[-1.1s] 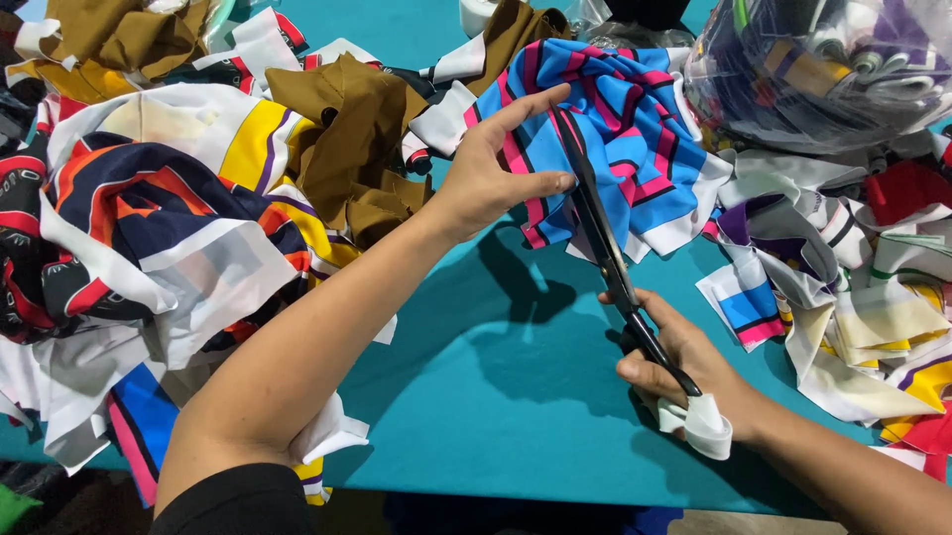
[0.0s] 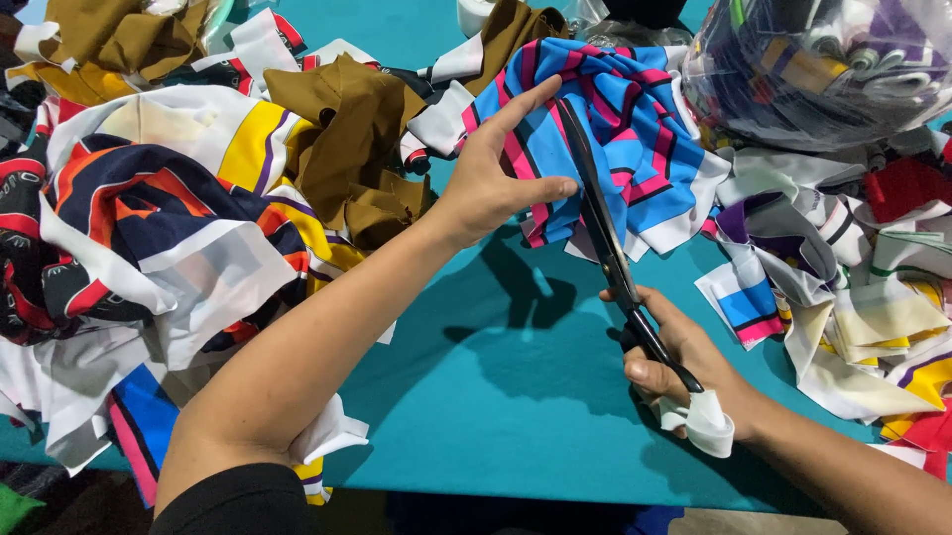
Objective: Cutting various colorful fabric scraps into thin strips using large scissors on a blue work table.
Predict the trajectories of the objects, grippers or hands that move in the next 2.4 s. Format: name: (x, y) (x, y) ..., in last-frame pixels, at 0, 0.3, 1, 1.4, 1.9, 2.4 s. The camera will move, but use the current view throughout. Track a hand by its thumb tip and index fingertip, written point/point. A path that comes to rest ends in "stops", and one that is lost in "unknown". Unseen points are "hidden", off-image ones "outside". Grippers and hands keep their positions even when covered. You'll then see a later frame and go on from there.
large black scissors: (616, 265) (616, 266) (651, 230) (680, 172) (679, 180) (865, 186)
blue fabric with pink and black stripes: (602, 141) (602, 142) (587, 148) (574, 144) (591, 169) (619, 171)
left hand: (576, 185)/(553, 81) (574, 184)/(558, 87) (491, 154)/(514, 103) (566, 239)/(619, 204) (593, 214)/(616, 184) (560, 160)/(512, 164)
right hand: (627, 367)/(600, 299) (615, 362)/(596, 303) (638, 323)/(671, 222) (639, 240)/(692, 171) (661, 262)/(699, 178) (771, 217)/(863, 186)

